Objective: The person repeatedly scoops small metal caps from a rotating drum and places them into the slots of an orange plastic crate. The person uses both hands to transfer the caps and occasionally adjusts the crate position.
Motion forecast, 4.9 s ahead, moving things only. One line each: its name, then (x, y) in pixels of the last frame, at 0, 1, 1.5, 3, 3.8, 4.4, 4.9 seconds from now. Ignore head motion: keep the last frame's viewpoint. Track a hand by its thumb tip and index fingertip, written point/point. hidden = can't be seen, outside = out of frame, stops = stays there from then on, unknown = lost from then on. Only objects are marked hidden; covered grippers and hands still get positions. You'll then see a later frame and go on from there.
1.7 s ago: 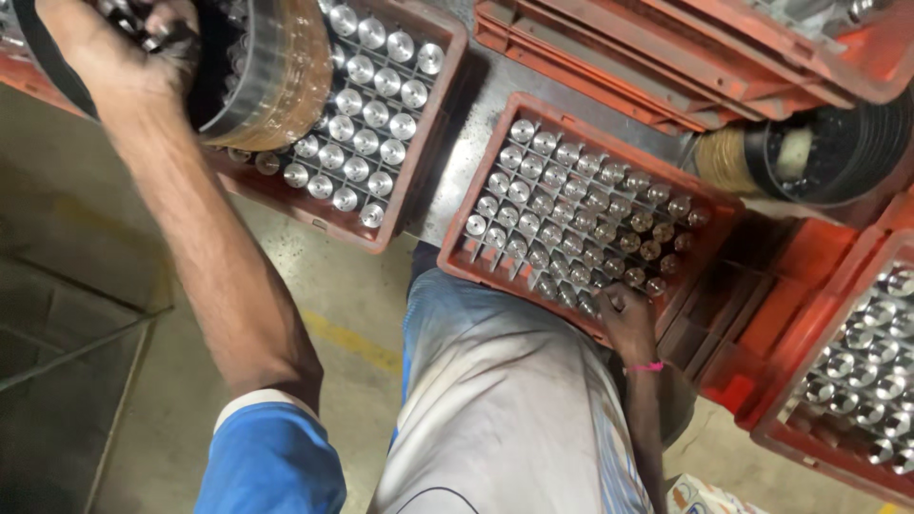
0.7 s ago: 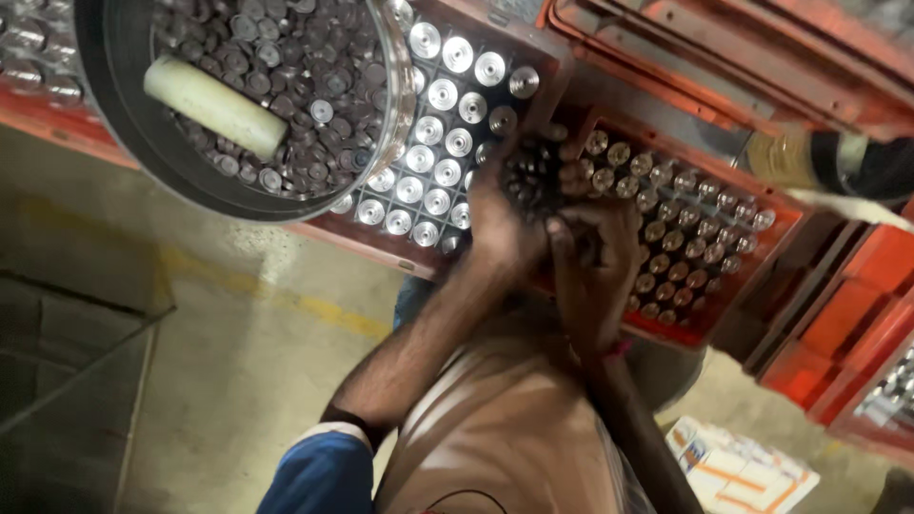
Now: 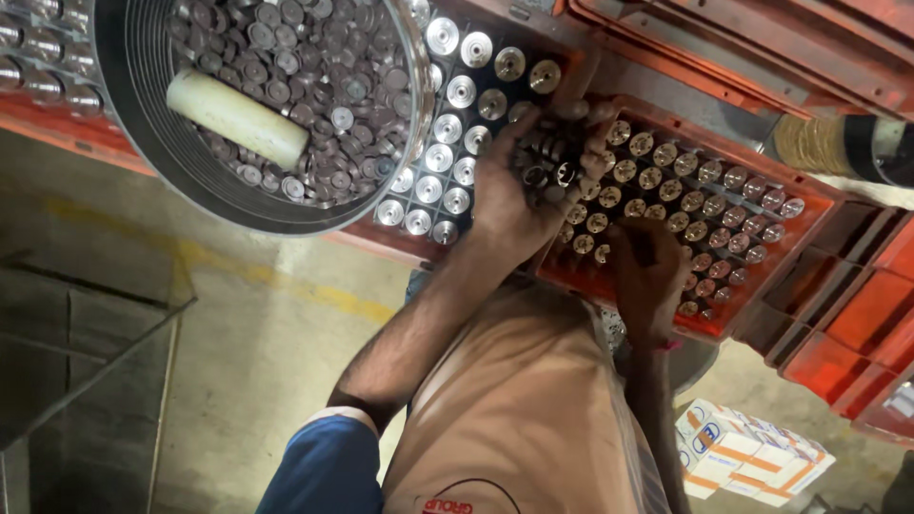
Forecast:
handful of small dark metal caps: (548, 154) (477, 154) (464, 163) (481, 131) (496, 116) (495, 102) (491, 102)
left hand: (530, 110)/(575, 113) (452, 116)/(494, 107) (438, 126)/(477, 116) (470, 91)/(500, 96) (481, 78)/(518, 84) (462, 68)/(513, 60) (465, 65)/(507, 64)
right hand: (613, 232)/(620, 227) (555, 220)/(557, 209) (510, 141)/(508, 136) (523, 140)/(529, 137) (548, 113)/(566, 90) (539, 144)/(541, 118) (531, 147)/(529, 125)

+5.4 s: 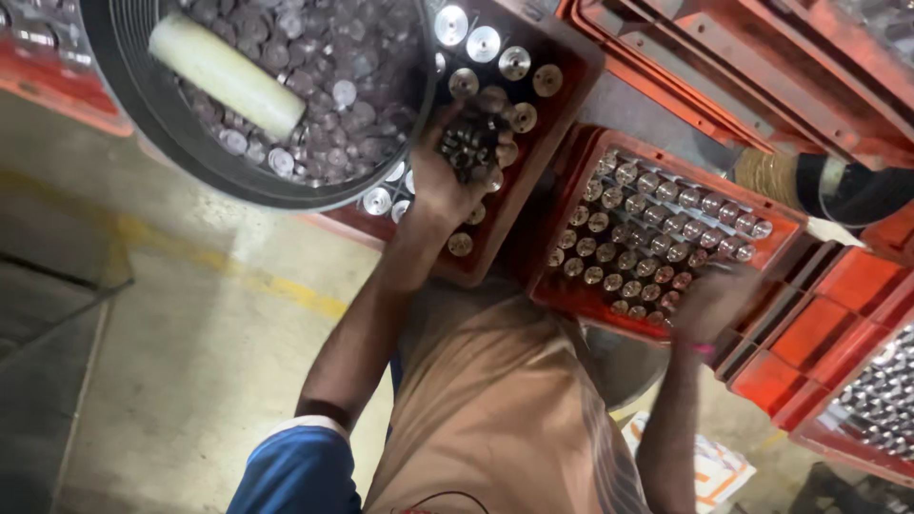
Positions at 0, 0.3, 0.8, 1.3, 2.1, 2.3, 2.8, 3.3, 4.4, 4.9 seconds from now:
handful of small dark metal caps: (468, 144) (459, 138) (465, 135) (467, 128) (460, 127) (456, 128) (502, 146) (513, 188) (547, 159) (533, 179)
left hand: (454, 100)/(489, 104) (445, 98)/(478, 101) (450, 90)/(481, 94) (451, 91)/(484, 98) (439, 91)/(471, 99) (438, 90)/(469, 99) (476, 115)/(518, 107) (487, 154)/(528, 147) (537, 139)/(572, 128) (522, 146)/(563, 143)
right hand: (705, 264)/(700, 253) (755, 266)/(750, 270) (740, 275)/(737, 280) (613, 150)/(622, 142) (632, 144)/(639, 132) (628, 125)/(629, 123) (570, 201)/(582, 194) (535, 240)/(555, 228) (599, 194)/(605, 184) (553, 206)/(568, 194)

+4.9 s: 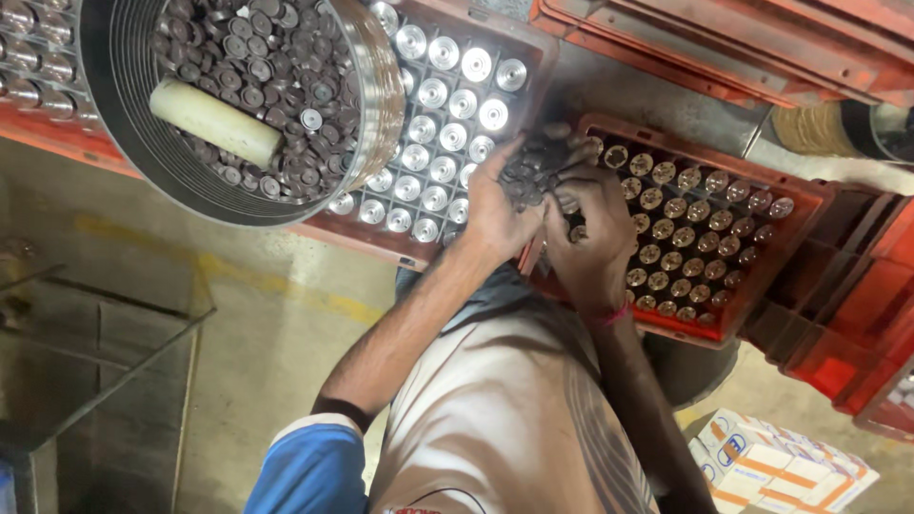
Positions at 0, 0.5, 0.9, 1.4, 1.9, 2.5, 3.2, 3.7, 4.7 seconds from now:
handful of small dark metal caps: (533, 170) (533, 167) (527, 166) (522, 178) (523, 189) (538, 192) (529, 219) (539, 196) (559, 200)
left hand: (518, 139)/(558, 130) (520, 135)/(561, 133) (510, 134)/(552, 130) (499, 143)/(554, 124) (509, 151)/(555, 141) (533, 152)/(578, 152) (507, 192)/(543, 182) (518, 166)/(554, 159) (552, 164)/(592, 156)
right hand: (550, 194)/(560, 180) (633, 184)/(648, 186) (624, 181)/(641, 162) (569, 195)/(579, 187) (558, 219)/(572, 214) (564, 213)/(571, 202) (683, 165)/(687, 165) (658, 182)/(661, 159) (587, 223)/(596, 211)

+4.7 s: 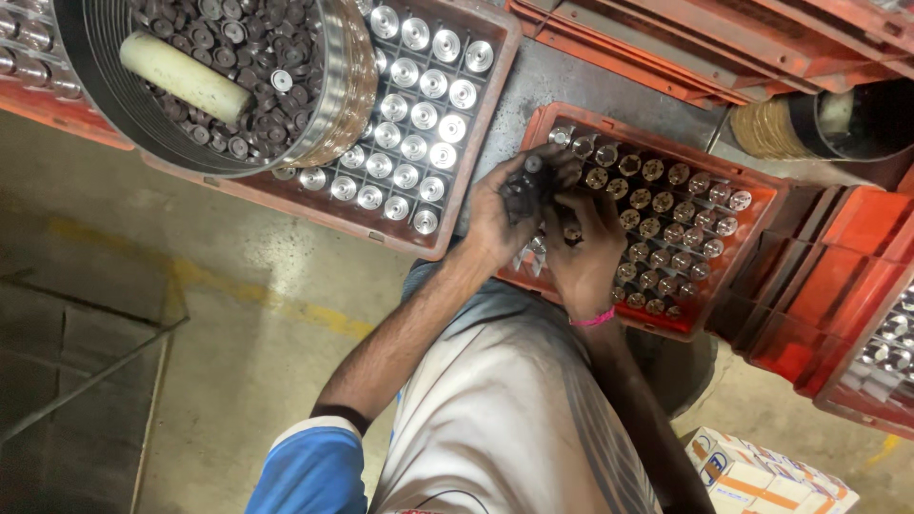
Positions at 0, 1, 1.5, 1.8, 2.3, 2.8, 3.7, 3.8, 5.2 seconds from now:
handful of small dark metal caps: (527, 191) (528, 202) (561, 222) (562, 209) (529, 191) (528, 187) (519, 190) (507, 199) (520, 197)
left hand: (520, 157)/(558, 149) (526, 172)/(556, 170) (573, 192)/(594, 204) (572, 181)/(593, 189) (518, 163)/(551, 159) (519, 158)/(551, 151) (505, 162)/(538, 154) (505, 165)/(537, 155) (519, 167)/(551, 158)
right hand: (553, 211)/(560, 198) (568, 243)/(583, 223) (591, 273)/(616, 269) (583, 272)/(604, 265) (661, 194)/(673, 186) (880, 220)/(898, 207) (647, 184)/(662, 163) (638, 185)/(655, 160) (671, 181)/(684, 172)

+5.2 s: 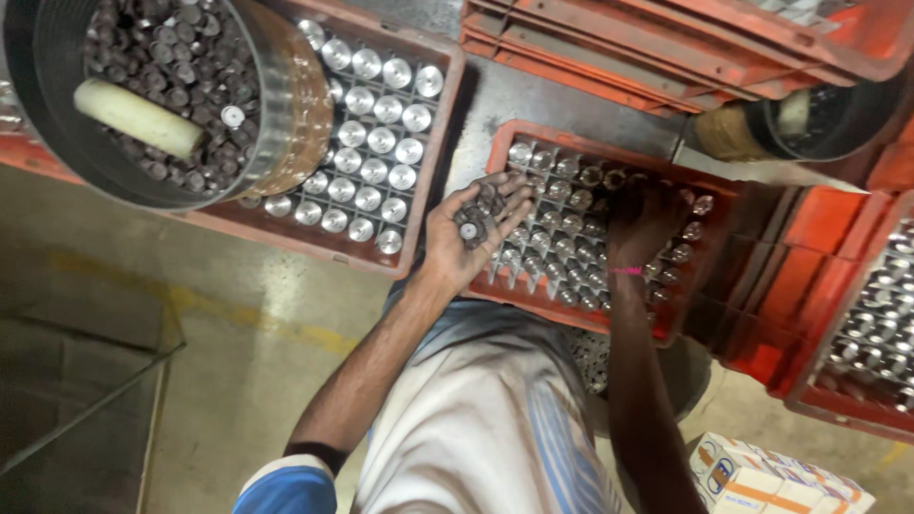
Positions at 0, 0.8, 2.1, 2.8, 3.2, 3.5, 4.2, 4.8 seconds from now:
handful of small dark metal caps: (478, 216) (494, 233) (542, 241) (561, 246) (561, 244) (560, 237) (562, 247) (558, 236)
left hand: (474, 187)/(505, 177) (501, 207)/(526, 191) (541, 211)/(575, 197) (560, 207)/(607, 192) (563, 210)/(603, 196) (561, 205)/(598, 190) (566, 209)/(610, 196) (559, 204)/(596, 190)
right hand: (629, 192)/(641, 183) (517, 211)/(525, 198) (640, 193)/(658, 190) (603, 247)/(608, 231) (651, 228)/(657, 222) (668, 195)/(681, 191) (594, 253)/(606, 234) (692, 200)/(703, 194)

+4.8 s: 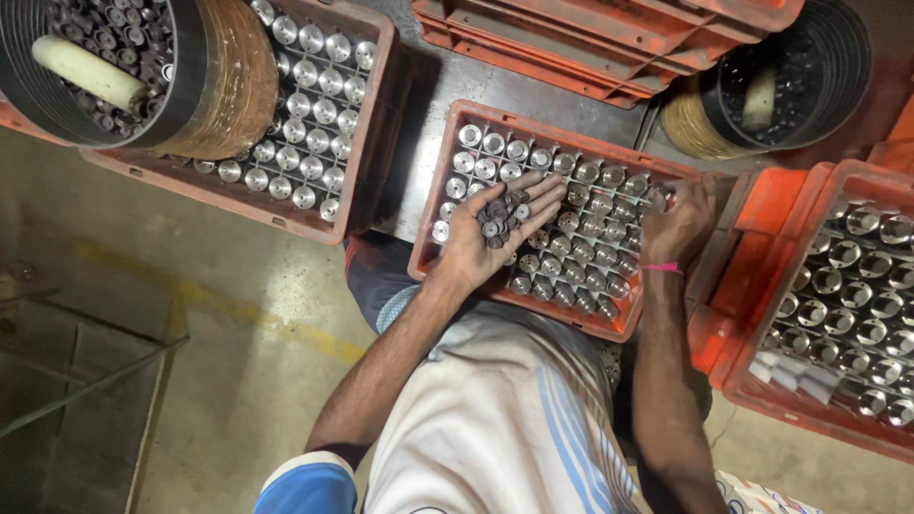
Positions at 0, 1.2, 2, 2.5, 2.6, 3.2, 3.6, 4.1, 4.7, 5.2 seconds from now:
handful of small dark metal caps: (503, 217) (486, 228) (430, 243) (434, 252) (442, 255) (434, 247) (427, 243) (447, 250) (438, 242) (445, 250)
left hand: (499, 183)/(542, 174) (481, 196)/(521, 185) (410, 224)/(442, 200) (417, 226)/(442, 203) (425, 226)/(450, 206) (417, 222)/(453, 201) (409, 217)/(445, 190) (436, 220)/(474, 202) (424, 214)/(461, 194) (439, 217)/(472, 197)
right hand: (656, 195)/(665, 188) (524, 213)/(529, 201) (479, 183)/(479, 174) (443, 228)/(434, 221) (445, 229)/(436, 221) (501, 179)/(506, 177) (480, 196)/(485, 196) (465, 239)/(468, 236) (520, 199)/(519, 185) (452, 239)/(445, 225)

